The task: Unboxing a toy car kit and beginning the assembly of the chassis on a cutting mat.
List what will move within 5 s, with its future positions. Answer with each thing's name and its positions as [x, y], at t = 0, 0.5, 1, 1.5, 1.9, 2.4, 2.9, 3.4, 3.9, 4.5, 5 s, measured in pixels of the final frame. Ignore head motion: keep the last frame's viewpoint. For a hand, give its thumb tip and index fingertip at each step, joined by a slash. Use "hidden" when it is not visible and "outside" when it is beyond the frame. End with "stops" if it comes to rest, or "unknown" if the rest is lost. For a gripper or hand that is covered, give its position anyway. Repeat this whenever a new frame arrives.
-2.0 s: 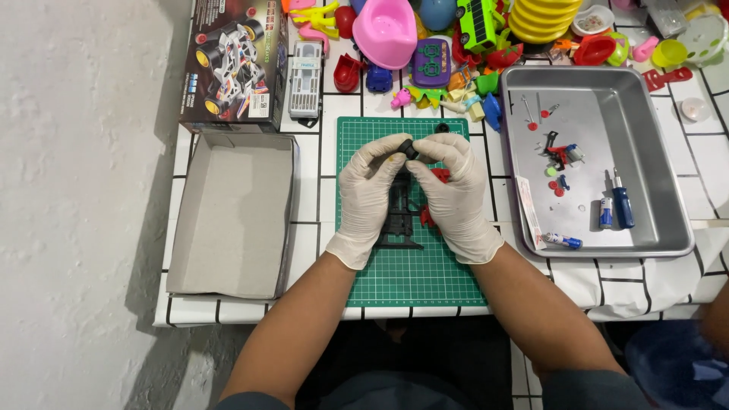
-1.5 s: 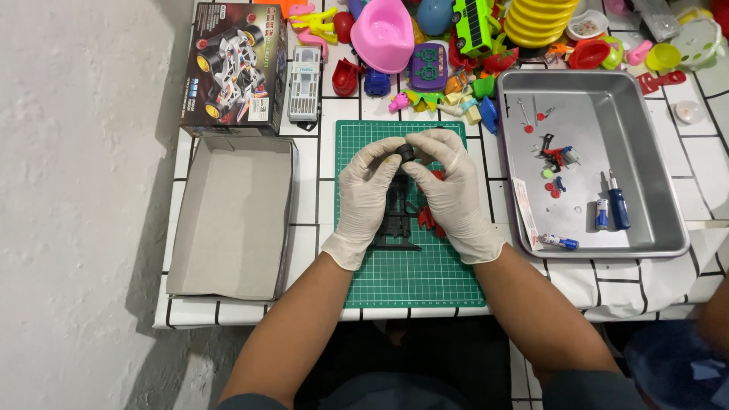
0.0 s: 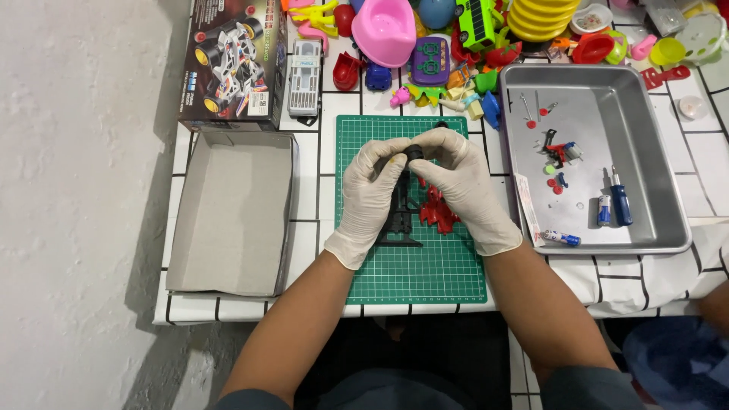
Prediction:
black toy wheel: [413, 153] [416, 149] [413, 152] [410, 151] [439, 130] [466, 131] [468, 133] [456, 129] hidden hidden hidden
left hand: [412, 159]/[407, 145] [418, 159]/[409, 141] [410, 156]/[406, 143] [405, 150]/[401, 136] [398, 150]/[398, 133] [370, 148]/[379, 130] [368, 146]/[379, 130] [367, 146]/[379, 131] [368, 146]/[381, 132] [370, 146]/[382, 133] [373, 157]/[389, 142]
right hand: [406, 164]/[411, 144] [406, 160]/[414, 141] [409, 162]/[415, 140] [414, 153]/[417, 127] [430, 140]/[440, 117] [463, 128]/[464, 120] [458, 127]/[455, 120] [471, 137]/[453, 119] [458, 143]/[428, 126] [461, 136]/[436, 120] [431, 140]/[424, 133]

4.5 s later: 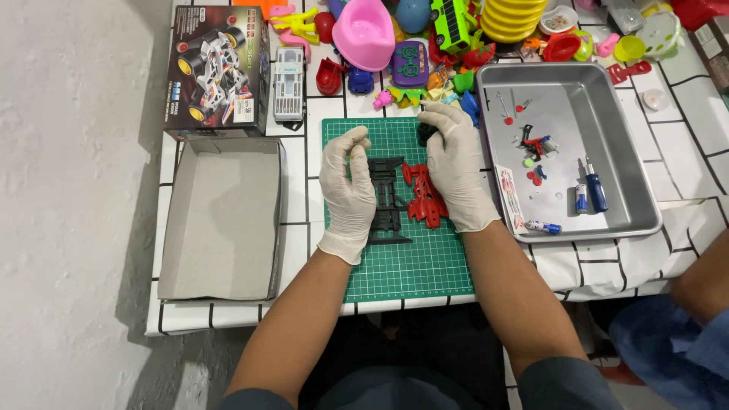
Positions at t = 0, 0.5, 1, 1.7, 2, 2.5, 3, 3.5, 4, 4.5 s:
small red plastic part: [534, 143] [534, 143] [534, 143] [534, 143] [534, 143] [534, 143] [537, 144] [555, 137] [482, 188] [449, 187]
left hand: [353, 146]/[365, 132] [357, 156]/[372, 141] [372, 166]/[380, 150] [381, 170]/[392, 155] [381, 167]/[393, 153] [379, 165]/[391, 153] [376, 163]/[389, 153] [374, 165]/[385, 152] [385, 166]/[393, 154] [385, 167]/[392, 156]
right hand: [441, 134]/[417, 119] [413, 138]/[405, 132] [413, 141]/[419, 150] [431, 160]/[422, 147] [557, 145]/[543, 132] [541, 159]/[537, 147] [546, 153]/[547, 150] [560, 151]/[560, 146] [482, 198]/[496, 169] [454, 195]/[451, 185]

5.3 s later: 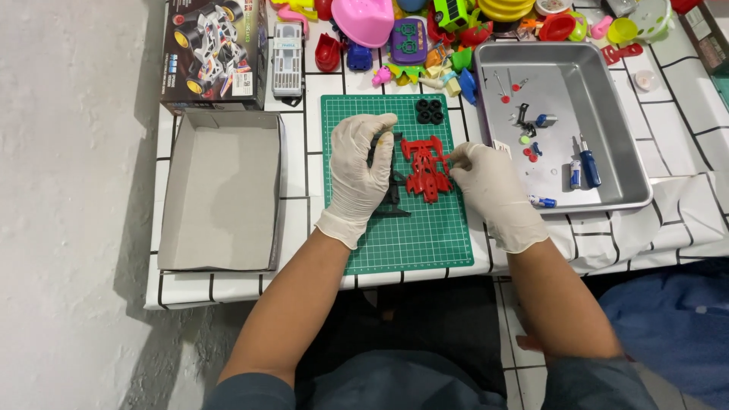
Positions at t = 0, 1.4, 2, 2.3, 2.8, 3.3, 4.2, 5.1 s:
long black plastic bracket: [522, 114] [522, 114] [521, 115] [525, 106] [516, 94] [540, 98] [545, 109] [380, 110]
left hand: [387, 132]/[395, 123] [383, 129]/[389, 115] [376, 127]/[383, 111] [375, 125]/[385, 113] [390, 124]/[390, 102] [380, 120]/[380, 99] [368, 123]/[372, 104] [380, 119]/[374, 102]
right hand: [455, 175]/[449, 164] [553, 115]/[544, 114] [534, 127]/[522, 132] [529, 118]/[526, 116] [529, 96]/[533, 91] [547, 102]/[554, 98] [552, 110]/[557, 108] [393, 105]/[390, 99]

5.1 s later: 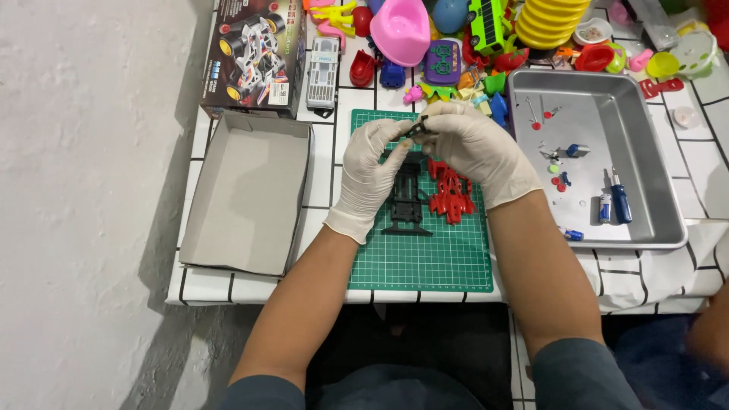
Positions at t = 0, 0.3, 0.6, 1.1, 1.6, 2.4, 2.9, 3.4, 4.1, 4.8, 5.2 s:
long black plastic bracket: [413, 129] [397, 111] [386, 119] [385, 126] [386, 126] [390, 123] stops
small black plastic clip: [427, 136] [429, 118] [411, 125] [416, 126] [414, 125] [407, 128] stops
small shiny metal contacts: [549, 155] [549, 155] [549, 155] [549, 155] [549, 155] [549, 155] [549, 155] [549, 143] [500, 124] [412, 139] [415, 140]
left hand: [413, 138]/[409, 121] [393, 119]/[390, 110] [381, 127]/[380, 121] [380, 130]/[380, 121] [381, 130]/[380, 121] [385, 127]/[380, 118] [385, 122]/[380, 113] stops
right hand: [427, 124]/[424, 118] [425, 119]/[426, 111] [418, 122]/[414, 113] [423, 129]/[414, 121] [417, 125]/[412, 117] [464, 127]/[454, 109] [557, 155]/[555, 145] [551, 150]/[547, 142] [494, 128]/[495, 119] [418, 140]/[416, 128] [512, 85]/[504, 76]

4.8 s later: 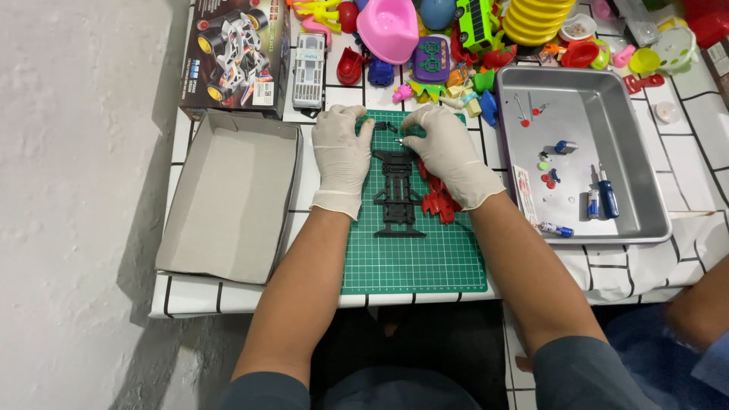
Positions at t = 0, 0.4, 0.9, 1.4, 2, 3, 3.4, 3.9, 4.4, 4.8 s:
tiny metal piece: [543, 106] [544, 105] [545, 103] [532, 82] [409, 113] hidden hidden hidden hidden hidden
thin metal axle rods: [521, 107] [521, 107] [521, 107] [521, 107] [521, 107] [521, 107] [521, 107] [518, 111] [517, 109] [500, 120]
right hand: [406, 142]/[403, 129] [499, 86]/[491, 77] [557, 109]/[541, 102] [535, 89]/[526, 87] [417, 121]/[411, 113] [525, 103]/[531, 113] [521, 104]/[531, 111] [531, 108]/[537, 110] [521, 104]/[535, 110] [501, 117]/[495, 120]

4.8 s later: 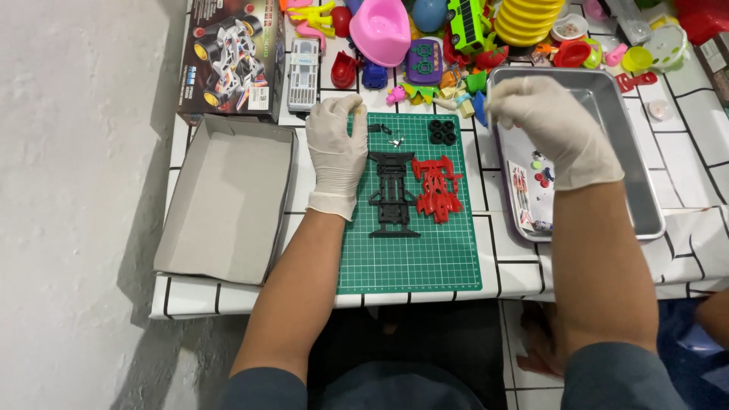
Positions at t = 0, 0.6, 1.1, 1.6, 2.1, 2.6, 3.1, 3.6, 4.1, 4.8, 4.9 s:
thin metal axle rods: [490, 116] [347, 217] [348, 224] [350, 230] [351, 236] stops
small red rollers: [541, 180] [541, 180] [541, 180] [541, 180] [541, 180] [541, 180] [541, 180] [541, 180] [546, 177] [535, 110] [529, 114]
left hand: [361, 106]/[360, 99] [337, 226]/[332, 196] [355, 247]/[338, 198] [357, 245]/[341, 203] [361, 247]/[347, 211] [368, 250]/[355, 213] [366, 246]/[360, 211] [367, 243]/[359, 206] stops
right hand: [491, 113]/[485, 116] [348, 225]/[360, 230] [346, 225]/[361, 230] [353, 222]/[365, 223] [406, 240]/[416, 240] [482, 270]/[484, 267] [572, 198]/[566, 176] [551, 187]/[547, 186] [557, 178]/[541, 172] [537, 129]/[532, 118] [530, 130]/[524, 122]

